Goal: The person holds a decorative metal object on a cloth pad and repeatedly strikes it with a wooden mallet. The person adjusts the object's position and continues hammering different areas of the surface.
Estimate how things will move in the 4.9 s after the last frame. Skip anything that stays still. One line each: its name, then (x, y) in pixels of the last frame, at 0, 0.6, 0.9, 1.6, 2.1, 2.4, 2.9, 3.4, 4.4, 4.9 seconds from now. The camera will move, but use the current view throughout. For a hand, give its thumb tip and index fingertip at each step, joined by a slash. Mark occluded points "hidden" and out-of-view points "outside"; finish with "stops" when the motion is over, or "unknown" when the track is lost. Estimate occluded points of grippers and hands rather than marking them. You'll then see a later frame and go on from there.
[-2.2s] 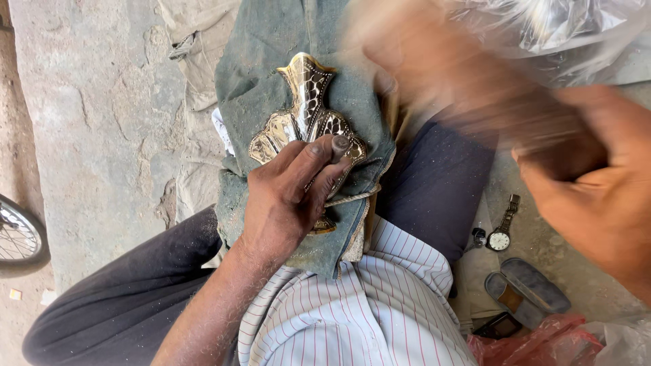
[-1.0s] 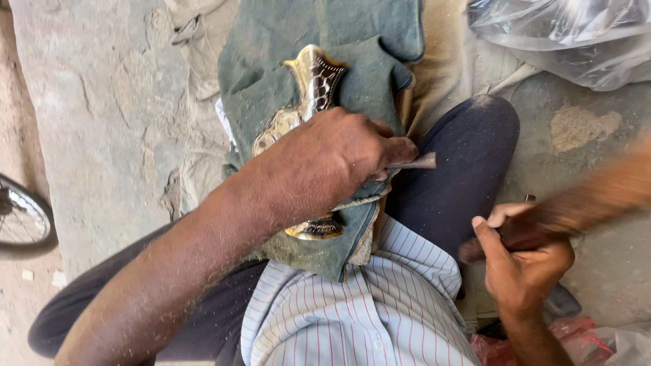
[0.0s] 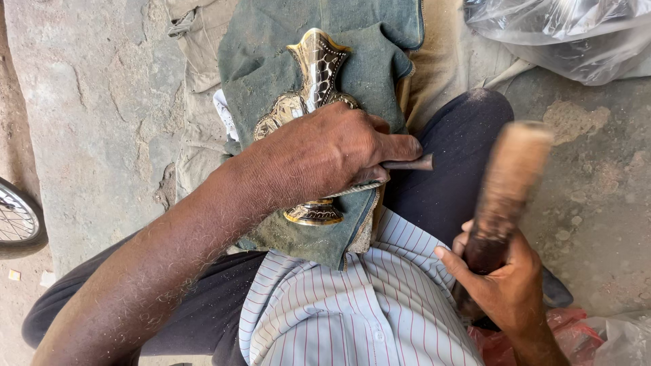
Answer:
wooden mallet stick: (500, 208) (557, 231) (469, 215) (538, 202) (467, 216) (469, 203) (529, 224) (528, 197) (569, 182) (512, 157)
small metal chisel: (405, 164) (407, 172) (407, 177) (397, 174) (400, 183) (397, 182) (392, 183) (389, 164) (381, 167) (375, 163)
left hand: (394, 176)/(424, 146) (393, 160)/(421, 158) (396, 163)/(422, 162) (389, 176)/(413, 160) (387, 171)/(415, 173) (386, 165)/(410, 166) (384, 182)/(412, 174) (379, 166)/(398, 157) (362, 180)/(389, 149) (356, 182)/(372, 151)
right hand: (445, 249)/(470, 227) (452, 242)/(467, 236) (451, 241)/(465, 236) (455, 245)/(467, 239) (451, 245)/(462, 244) (447, 244)/(461, 241) (448, 251)/(462, 247) (454, 245)/(470, 236) (491, 219)/(506, 207) (511, 207)/(525, 188)

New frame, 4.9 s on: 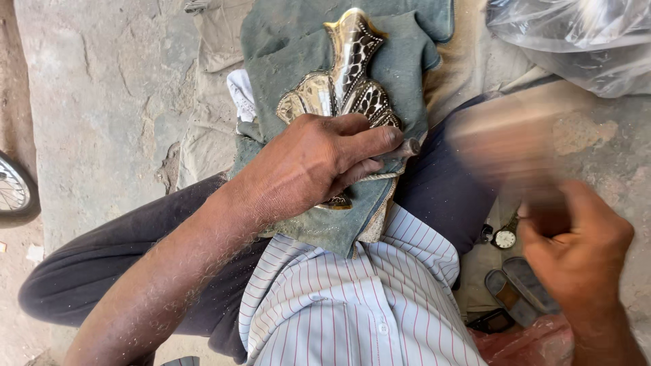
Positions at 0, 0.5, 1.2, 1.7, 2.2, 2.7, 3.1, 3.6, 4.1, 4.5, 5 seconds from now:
wooden mallet stick: (524, 158) (595, 156) (499, 131) outside (546, 95) (522, 99) (536, 57) (545, 66) (516, 110) (522, 116) (550, 90)
small metal chisel: (397, 151) (383, 149) (348, 145) (396, 83) (400, 91) (392, 96) (389, 87) (403, 88) (399, 97) (408, 96) (420, 95)
left hand: (377, 170)/(394, 140) (365, 171)/(383, 134) (360, 158)/(363, 135) (412, 114)/(387, 95) (406, 116)/(399, 79) (405, 111)/(399, 78) (404, 111)/(402, 73) (405, 117)/(406, 76) (410, 118)/(413, 76) (416, 116)/(423, 76) (418, 116)/(428, 75)
right hand: (519, 207)/(534, 189) (526, 201)/(547, 182) (560, 178)/(567, 143) (554, 183)/(578, 171) (606, 167)/(621, 107) (623, 149)/(614, 95) (610, 151)/(607, 96) (601, 151)/(599, 105) (592, 162)/(593, 121) (591, 162)/(596, 123) (577, 168)/(588, 132)

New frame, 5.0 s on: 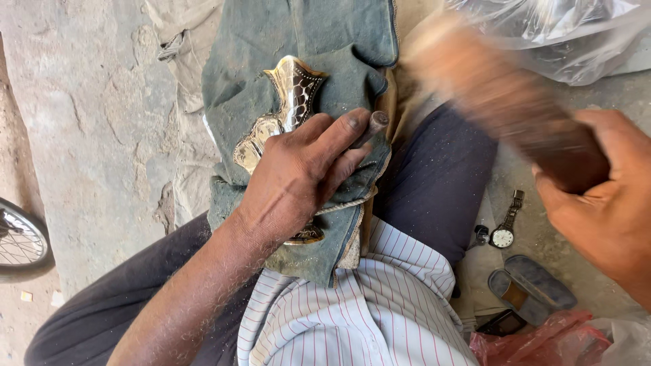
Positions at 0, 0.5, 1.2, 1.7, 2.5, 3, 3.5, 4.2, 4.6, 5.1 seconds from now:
wooden mallet stick: (509, 102) (628, 165) (487, 112) (500, 72) (487, 120) (572, 80) (520, 78) (606, 164) (584, 145) (582, 172)
small metal chisel: (366, 132) (359, 113) (351, 119) (360, 111) (370, 118) (376, 114) (361, 104) (383, 130) (388, 138) (402, 148)
left hand: (368, 152)/(371, 113) (367, 141)/(363, 104) (361, 138)/(352, 101) (366, 136)/(362, 97) (370, 141)/(373, 101) (373, 140)/(380, 100) (364, 135)/(358, 96) (378, 154)/(389, 113) (379, 158)/(396, 123) (387, 155)/(411, 134)
right hand: (545, 178)/(550, 142) (559, 181)/(564, 146) (589, 145)/(549, 129) (566, 153)/(559, 110) (541, 167)/(546, 137) (546, 166)/(552, 135) (563, 148)/(571, 107) (528, 171)/(550, 154) (486, 207)/(507, 185) (488, 218)/(501, 213)

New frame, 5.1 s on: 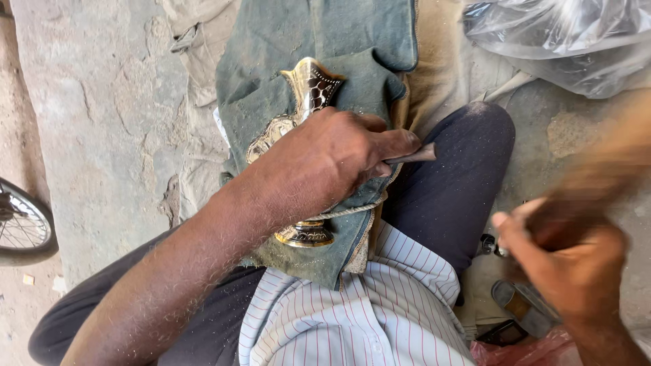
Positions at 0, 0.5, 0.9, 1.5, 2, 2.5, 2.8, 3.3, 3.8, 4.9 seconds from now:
wooden mallet stick: (590, 183) (530, 204) (467, 205) (557, 108) (514, 104) (613, 120) (510, 223) (519, 224) (527, 227) (511, 137)
small metal chisel: (409, 156) (405, 167) (406, 171) (364, 125) (351, 141) (254, 194) (310, 243) (323, 261) (199, 314) (251, 172)
engraved brass vase: (306, 148) (306, 148) (306, 148) (306, 148) (306, 148) (306, 148) (306, 148) (309, 169) (246, 196) (321, 168)
left hand: (393, 162)/(417, 141) (391, 169)/(429, 154) (393, 161)/(419, 157) (369, 159)/(363, 129) (361, 167)/(348, 146) (295, 207)/(273, 194) (305, 259)/(300, 236) (314, 272)/(310, 247) (226, 310)/(230, 300) (258, 188)/(255, 161)
right hand: (494, 226)/(507, 222) (465, 241)/(482, 232) (450, 244)/(461, 241) (541, 193)/(559, 165) (596, 148)/(598, 119) (548, 200)/(563, 178) (477, 252)/(494, 238) (479, 247)/(493, 243) (488, 240)/(503, 241) (451, 218)/(470, 183)

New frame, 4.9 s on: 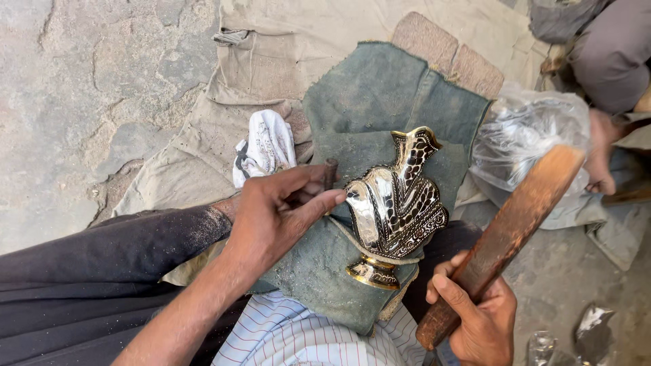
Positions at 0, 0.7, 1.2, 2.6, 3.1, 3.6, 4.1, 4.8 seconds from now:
wooden mallet stick: (503, 244) (577, 171) (542, 193) (579, 243) (500, 258) (545, 257) (582, 272) (485, 162)
small metal chisel: (330, 177) (373, 171) (385, 191) (389, 203) (387, 206) (386, 207) (380, 181) (375, 175)
engraved brass vase: (397, 208) (392, 224) stops
left hand: (340, 197)/(333, 169) (369, 201)/(379, 162) (374, 216)/(396, 184) (372, 219)/(405, 191) (371, 222)/(405, 195) (371, 222)/(405, 196) (374, 205)/(389, 173) (373, 200)/(377, 160)
right hand: (442, 280)/(457, 261) (512, 249)/(522, 227) (494, 269)/(510, 238) (504, 293)/(521, 266) (504, 297)/(519, 274) (493, 297)/(517, 278) (513, 282)/(528, 276) (540, 215)/(530, 180)

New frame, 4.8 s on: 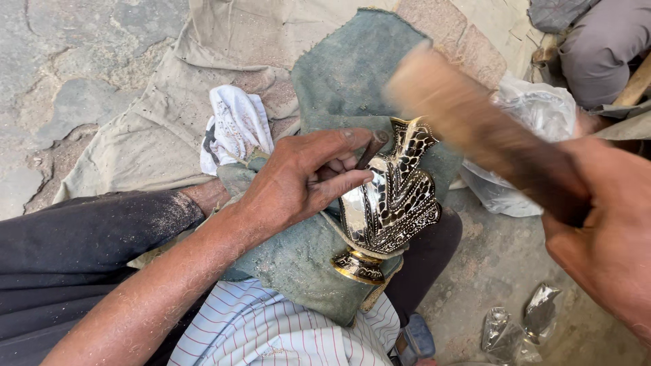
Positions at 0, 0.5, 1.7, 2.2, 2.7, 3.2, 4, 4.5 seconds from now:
wooden mallet stick: (493, 137) (483, 158) (498, 185) (499, 174) (586, 175) (601, 223) (469, 135) (550, 102)
small metal chisel: (369, 153) (364, 156) (380, 168) (374, 170) (382, 174) (370, 142) (363, 137) (370, 141)
left hand: (366, 181)/(372, 135) (363, 185)/(374, 139) (369, 193)/(389, 151) (366, 193)/(391, 155) (369, 195)/(396, 159) (366, 175)/(370, 141) (364, 168)/(367, 119) (367, 174)/(375, 132)
right hand: (548, 197)/(543, 159) (555, 213)/(542, 178) (527, 227)/(535, 196) (537, 204)/(539, 183) (537, 238)/(539, 203) (549, 207)/(566, 204) (552, 184)/(536, 144) (542, 181)/(543, 179)

